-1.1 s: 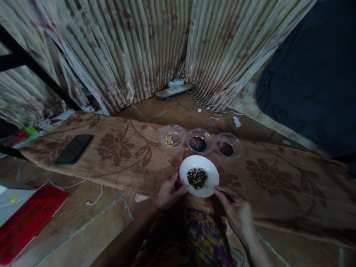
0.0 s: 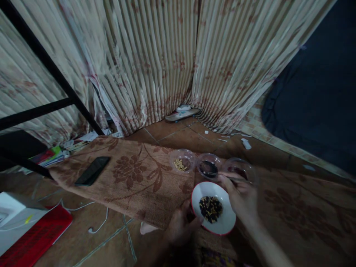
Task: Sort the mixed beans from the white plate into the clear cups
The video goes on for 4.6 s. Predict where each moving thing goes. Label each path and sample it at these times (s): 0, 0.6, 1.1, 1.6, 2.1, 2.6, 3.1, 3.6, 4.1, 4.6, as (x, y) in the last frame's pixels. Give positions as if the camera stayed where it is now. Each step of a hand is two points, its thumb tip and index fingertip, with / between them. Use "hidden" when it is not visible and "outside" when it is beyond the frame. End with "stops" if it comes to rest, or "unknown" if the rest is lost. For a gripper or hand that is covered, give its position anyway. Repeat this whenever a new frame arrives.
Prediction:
metal tweezers: (227, 177) (230, 178) (247, 227) (242, 225) (241, 224) (242, 225) (241, 224) (242, 225) (223, 178) (237, 192)
right hand: (221, 177)/(218, 176) (224, 179)/(223, 176) (245, 228)/(239, 221) (241, 227)/(235, 220) (240, 226)/(234, 221) (242, 227)/(236, 221) (241, 226)/(235, 221) (240, 225)/(236, 221) (219, 179)/(215, 176) (233, 190)/(230, 187)

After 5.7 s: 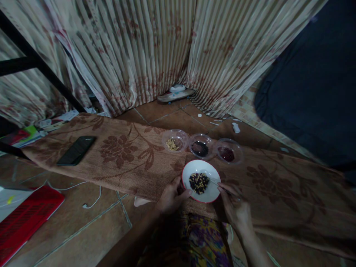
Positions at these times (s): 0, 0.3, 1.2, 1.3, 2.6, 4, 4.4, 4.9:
metal tweezers: (222, 187) (224, 186) (227, 170) (231, 181) (226, 187) (224, 182) (221, 185) (220, 186)
right hand: (221, 189)/(217, 187) (224, 189)/(220, 186) (221, 170)/(218, 167) (227, 179)/(225, 176) (224, 188)/(221, 186) (224, 184)/(221, 182) (219, 185)/(216, 183) (218, 186)/(214, 183)

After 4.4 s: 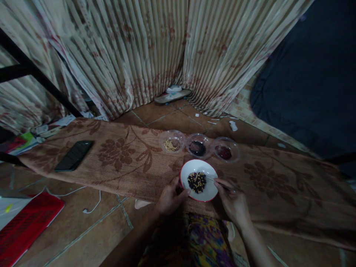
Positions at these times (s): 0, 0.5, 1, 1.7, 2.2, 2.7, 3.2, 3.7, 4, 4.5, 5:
metal tweezers: (219, 183) (218, 184) (218, 184) (216, 184) (222, 155) (222, 182) (218, 186) (215, 183) stops
right hand: (217, 183)/(214, 182) (216, 184)/(211, 182) (216, 184)/(213, 183) (216, 184)/(211, 183) (221, 157)/(217, 155) (222, 183)/(218, 180) (216, 185)/(212, 183) (214, 183)/(210, 181) stops

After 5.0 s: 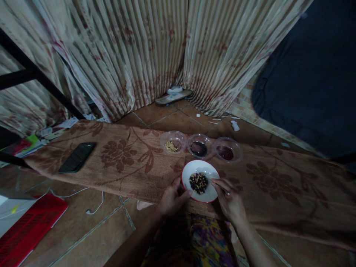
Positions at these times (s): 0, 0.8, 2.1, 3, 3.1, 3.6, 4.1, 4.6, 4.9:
metal tweezers: (217, 185) (238, 177) (224, 187) (216, 185) (216, 185) (216, 185) (215, 187) (218, 185) (220, 178)
right hand: (214, 185)/(210, 182) (232, 176)/(228, 173) (223, 189)/(220, 186) (214, 185)/(210, 183) (214, 185)/(210, 183) (213, 185)/(209, 183) (213, 186)/(209, 183) (215, 186)/(211, 183) (217, 178)/(213, 175)

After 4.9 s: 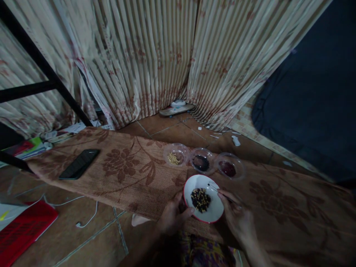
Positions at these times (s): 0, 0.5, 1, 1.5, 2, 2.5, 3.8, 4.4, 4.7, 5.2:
metal tweezers: (224, 195) (218, 163) (225, 200) (222, 204) (220, 203) (217, 203) (218, 204) (221, 203) (224, 192) (226, 170)
right hand: (221, 195)/(217, 192) (217, 165)/(213, 163) (225, 201)/(222, 198) (220, 204)/(216, 203) (216, 203)/(212, 200) (214, 203)/(210, 199) (215, 204)/(212, 201) (218, 203)/(214, 200) (221, 192)/(218, 189) (224, 170)/(220, 167)

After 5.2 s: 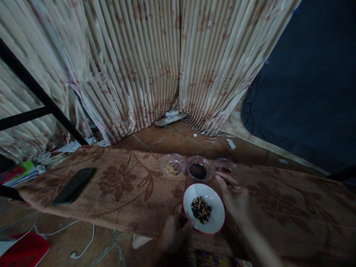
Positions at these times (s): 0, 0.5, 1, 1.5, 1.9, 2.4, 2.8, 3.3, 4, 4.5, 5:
metal tweezers: (221, 178) (222, 218) (209, 212) (208, 211) (210, 211) (224, 182) (238, 218) (226, 219) (223, 220) (225, 223) (230, 223)
right hand: (219, 178)/(215, 176) (215, 217)/(211, 213) (206, 213)/(201, 211) (205, 212)/(200, 209) (209, 212)/(204, 209) (222, 181)/(217, 178) (232, 217)/(229, 212) (224, 222)/(219, 219) (221, 220)/(216, 217) (223, 224)/(218, 220) (227, 225)/(223, 220)

